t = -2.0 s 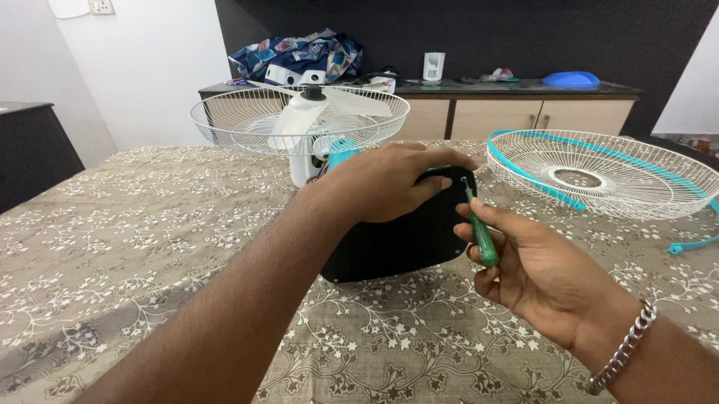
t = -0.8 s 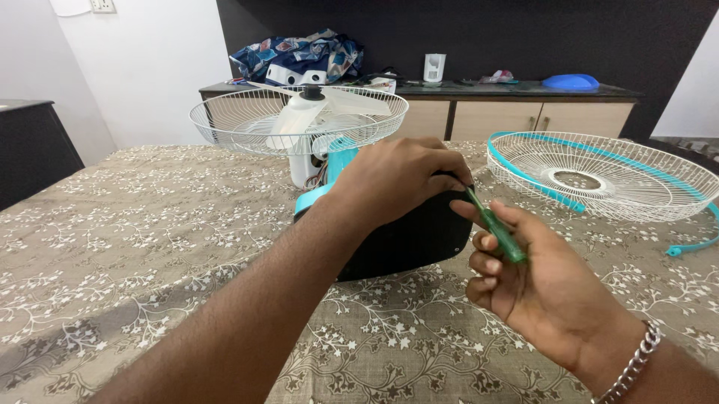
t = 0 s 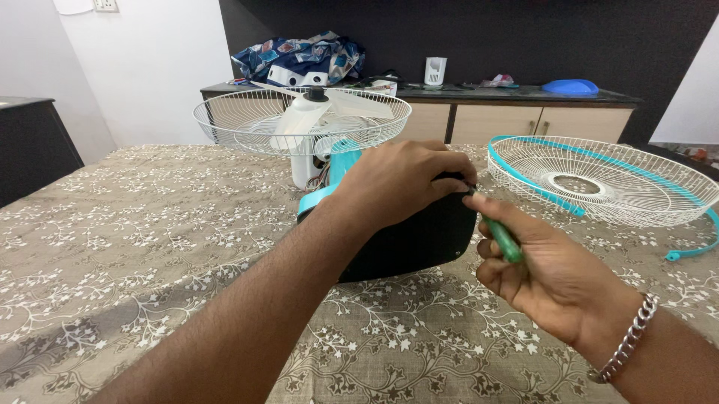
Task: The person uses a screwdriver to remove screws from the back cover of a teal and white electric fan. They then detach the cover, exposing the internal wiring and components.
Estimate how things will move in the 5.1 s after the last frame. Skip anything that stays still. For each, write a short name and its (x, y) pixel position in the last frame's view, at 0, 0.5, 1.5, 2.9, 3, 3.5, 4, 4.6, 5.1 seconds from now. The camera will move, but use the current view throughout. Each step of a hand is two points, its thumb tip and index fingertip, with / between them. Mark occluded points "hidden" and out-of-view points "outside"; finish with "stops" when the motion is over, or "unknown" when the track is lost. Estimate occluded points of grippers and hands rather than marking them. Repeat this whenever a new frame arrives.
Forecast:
green screwdriver: (498, 231) (478, 226) (503, 231) (511, 230) (513, 227) (482, 230) (500, 235) (494, 234) (507, 254)
right hand: (493, 208)/(476, 217) (492, 194)/(459, 206) (497, 206)/(460, 213) (488, 186)/(460, 203) (492, 188)/(454, 193) (471, 191)/(459, 208) (478, 186)/(462, 198) (473, 196)/(469, 206) (490, 204)/(475, 207)

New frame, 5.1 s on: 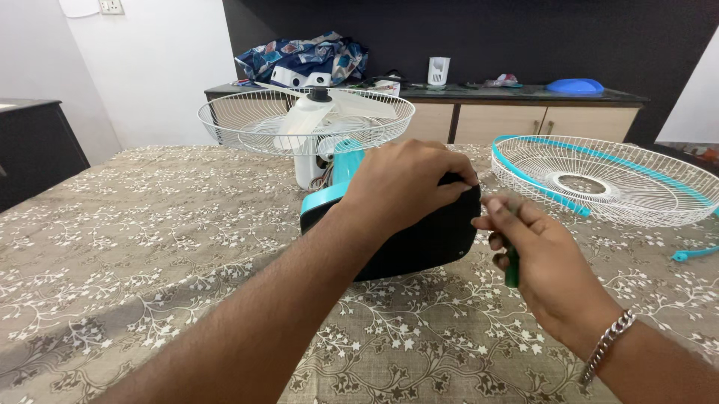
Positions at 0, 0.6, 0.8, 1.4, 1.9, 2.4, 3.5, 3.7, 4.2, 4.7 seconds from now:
teal and white table fan: (345, 163) (353, 163) (354, 163) (350, 160) (351, 156) (344, 154) (339, 169) (329, 174) (340, 168) (320, 157)
green screwdriver: (512, 256) (515, 217) (515, 210) (517, 204) (573, 205) (559, 194) (481, 195) (484, 196) (492, 196) (479, 254)
small metal screw: hidden hidden hidden (477, 194) (548, 232) hidden hidden hidden hidden hidden
left hand: (464, 188)/(466, 180) (462, 192)/(468, 145) (460, 191)/(471, 151) (456, 191)/(461, 153) (459, 187)/(465, 158) (451, 190)/(469, 153) (357, 255)/(331, 200) (362, 253)/(332, 210) (361, 240)/(331, 185) (436, 173)/(418, 111)
right hand: (495, 205)/(480, 208) (479, 186)/(483, 196) (474, 184)/(485, 192) (473, 201)/(479, 208) (546, 224)/(553, 224) (523, 198)/(527, 198) (444, 227)/(443, 182) (435, 218)/(432, 172) (492, 206)/(479, 201) (468, 232)/(456, 247)

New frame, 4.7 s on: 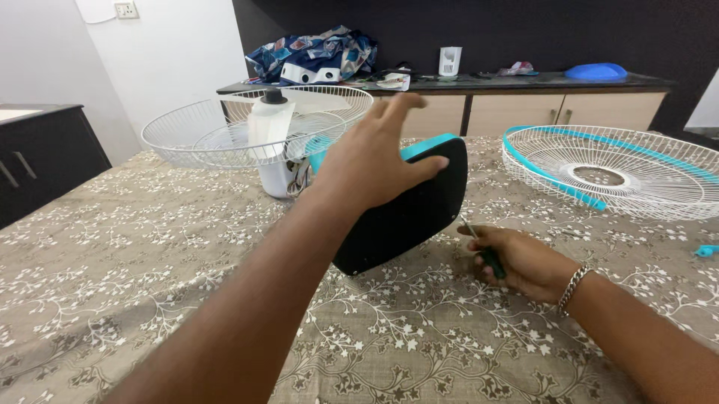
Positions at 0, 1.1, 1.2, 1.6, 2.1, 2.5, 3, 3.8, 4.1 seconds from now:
green screwdriver: (484, 250) (478, 244) (479, 242) (480, 241) (482, 239) (485, 244) (477, 234) (472, 239) (474, 233)
left hand: (436, 169)/(416, 108) (438, 162)/(440, 120) stops
right hand: (472, 228)/(461, 243) (480, 234)/(455, 232) (482, 230)/(461, 232) (484, 232)/(458, 232) (484, 229)/(457, 228) (478, 230)/(470, 235) (479, 225)/(459, 231) (470, 226)/(447, 232) (476, 225)/(447, 229)

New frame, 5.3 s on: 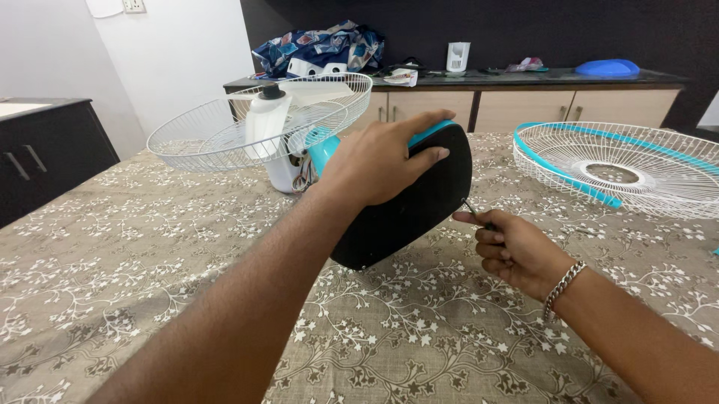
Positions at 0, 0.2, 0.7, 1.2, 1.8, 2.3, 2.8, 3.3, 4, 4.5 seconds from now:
green screwdriver: (483, 221) (477, 213) (479, 211) (488, 229) (488, 233) (489, 234) (490, 231) (480, 206) (476, 203) (493, 225)
right hand: (486, 215)/(456, 223) (479, 213)/(459, 214) (483, 208)/(456, 216) (483, 206)/(457, 207) (479, 213)/(456, 214) (480, 213)/(457, 213) (479, 208)/(457, 210) (474, 207)/(472, 205) (472, 204)/(469, 197) (477, 201)/(460, 209)

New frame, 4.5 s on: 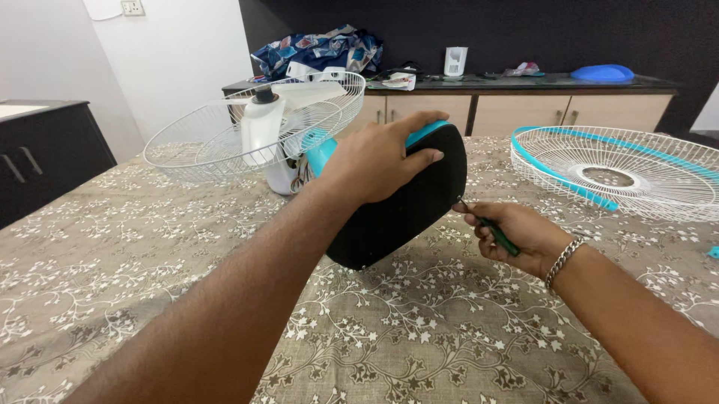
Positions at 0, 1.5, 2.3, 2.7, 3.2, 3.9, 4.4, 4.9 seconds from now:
green screwdriver: (493, 230) (503, 243) (490, 256) (481, 248) (482, 248) (473, 227) (474, 219) (466, 219)
left hand: (440, 158)/(442, 112) (448, 164)/(451, 120) (458, 187)/(452, 152) (451, 155)/(443, 139) (449, 152)/(441, 136) (446, 151)/(439, 134) (449, 153)/(439, 138) (454, 153)/(445, 136)
right hand: (477, 206)/(461, 214) (493, 214)/(471, 224) (476, 230)/(475, 236) (472, 229)/(473, 237) (474, 226)/(474, 233) (468, 218)/(470, 229) (464, 217)/(458, 220) (472, 219)/(459, 227)

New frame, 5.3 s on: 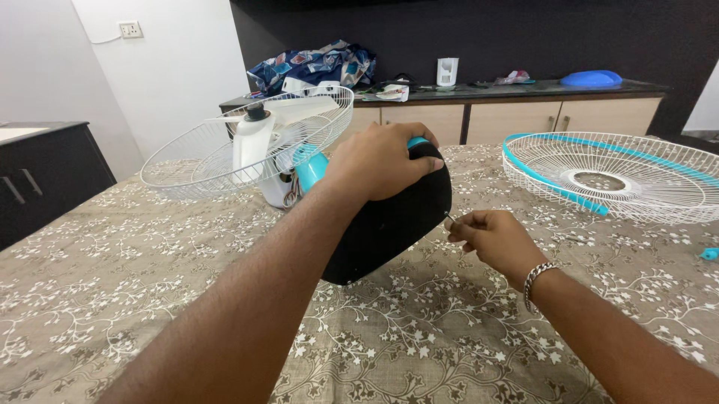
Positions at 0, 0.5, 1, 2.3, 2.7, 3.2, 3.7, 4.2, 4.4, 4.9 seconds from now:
green screwdriver: (456, 223) (455, 222) (454, 223) (484, 250) (478, 253) (478, 258) stops
right hand: (454, 228)/(452, 236) (454, 227)/(464, 225) (459, 224)/(470, 222) (477, 224)/(462, 223) (474, 228)/(464, 239) (466, 226)/(465, 243) (466, 231)/(441, 231) stops

